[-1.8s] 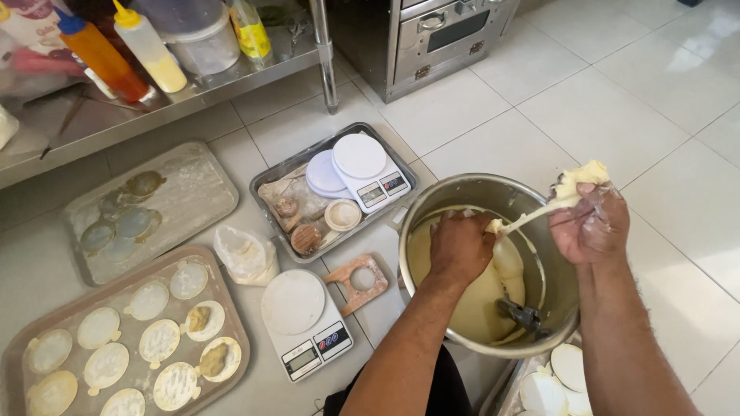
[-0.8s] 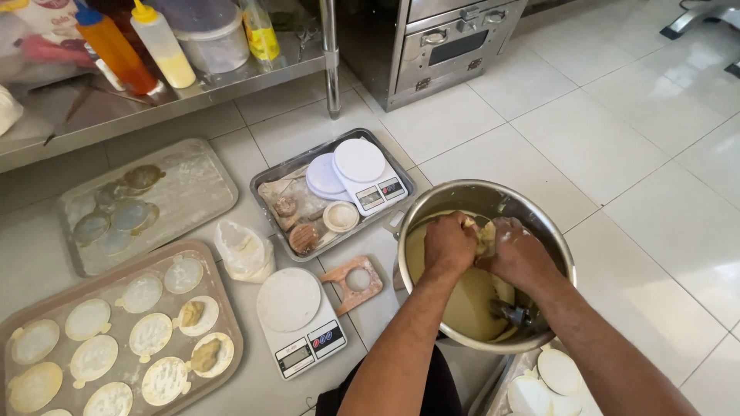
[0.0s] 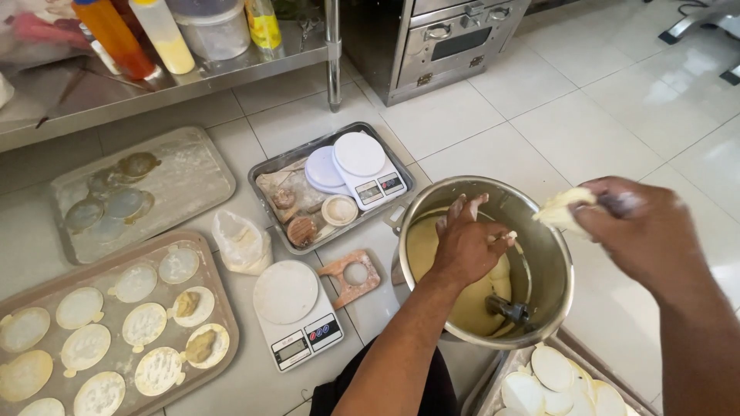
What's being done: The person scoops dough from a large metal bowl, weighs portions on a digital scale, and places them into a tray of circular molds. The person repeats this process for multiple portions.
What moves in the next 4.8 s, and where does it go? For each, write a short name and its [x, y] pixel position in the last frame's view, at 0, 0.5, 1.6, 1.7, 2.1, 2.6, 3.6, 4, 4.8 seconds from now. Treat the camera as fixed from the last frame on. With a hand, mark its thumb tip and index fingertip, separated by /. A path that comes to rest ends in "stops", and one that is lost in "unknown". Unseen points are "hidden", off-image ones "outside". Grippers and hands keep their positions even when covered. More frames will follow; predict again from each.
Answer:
small lump of yellow dough: [563, 209] [438, 252] [254, 307] [259, 307] [244, 305] [245, 299] [225, 307] [238, 304] [268, 279]
left hand: [512, 241]/[511, 241] [424, 271]/[429, 245] [255, 312]/[252, 311] [253, 313]/[252, 313] [243, 310]/[242, 307] [235, 308]/[236, 301] [225, 314]/[224, 308] [239, 312]/[239, 300] [226, 316]/[191, 270]
right hand: [577, 209]/[579, 196] [447, 267]/[442, 246] [279, 296]/[270, 292] [284, 277]/[283, 261] [288, 282]/[293, 250] [267, 309]/[262, 289] [301, 273]/[298, 253] [274, 302]/[269, 289] [283, 278]/[278, 268]

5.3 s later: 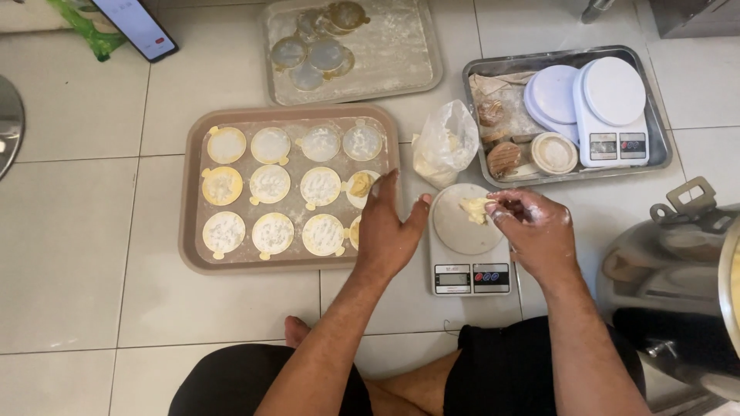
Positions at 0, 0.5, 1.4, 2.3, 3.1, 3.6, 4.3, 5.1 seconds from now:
small lump of yellow dough: [475, 209] [460, 222] [475, 217] [481, 217] [481, 217] [481, 213] [490, 212] [480, 209]
left hand: [425, 195]/[395, 170] [462, 239]/[458, 210] [456, 242]/[442, 201] [451, 233]/[439, 199] [447, 232]/[437, 203] [476, 226]/[480, 199] [492, 218]/[492, 211] [484, 221]/[478, 194]
right hand: [493, 213]/[494, 199] [477, 232]/[466, 210] [490, 221]/[485, 184] [525, 206]/[530, 172] [516, 226]/[512, 204] [497, 225]/[495, 209] [522, 217]/[524, 204] [502, 215]/[511, 186]

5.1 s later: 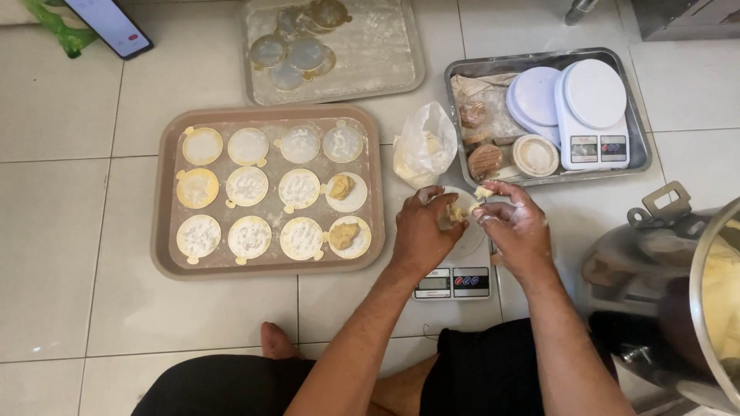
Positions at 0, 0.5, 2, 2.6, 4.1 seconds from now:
left hand: [462, 225]/[456, 197] [463, 231]/[456, 196] [460, 225]/[457, 207] [475, 237]/[461, 189] [447, 202]/[450, 196]
right hand: [479, 219]/[489, 190] [462, 216]/[480, 181] [464, 221]/[475, 197] [475, 223]/[486, 195] [489, 226]/[473, 195]

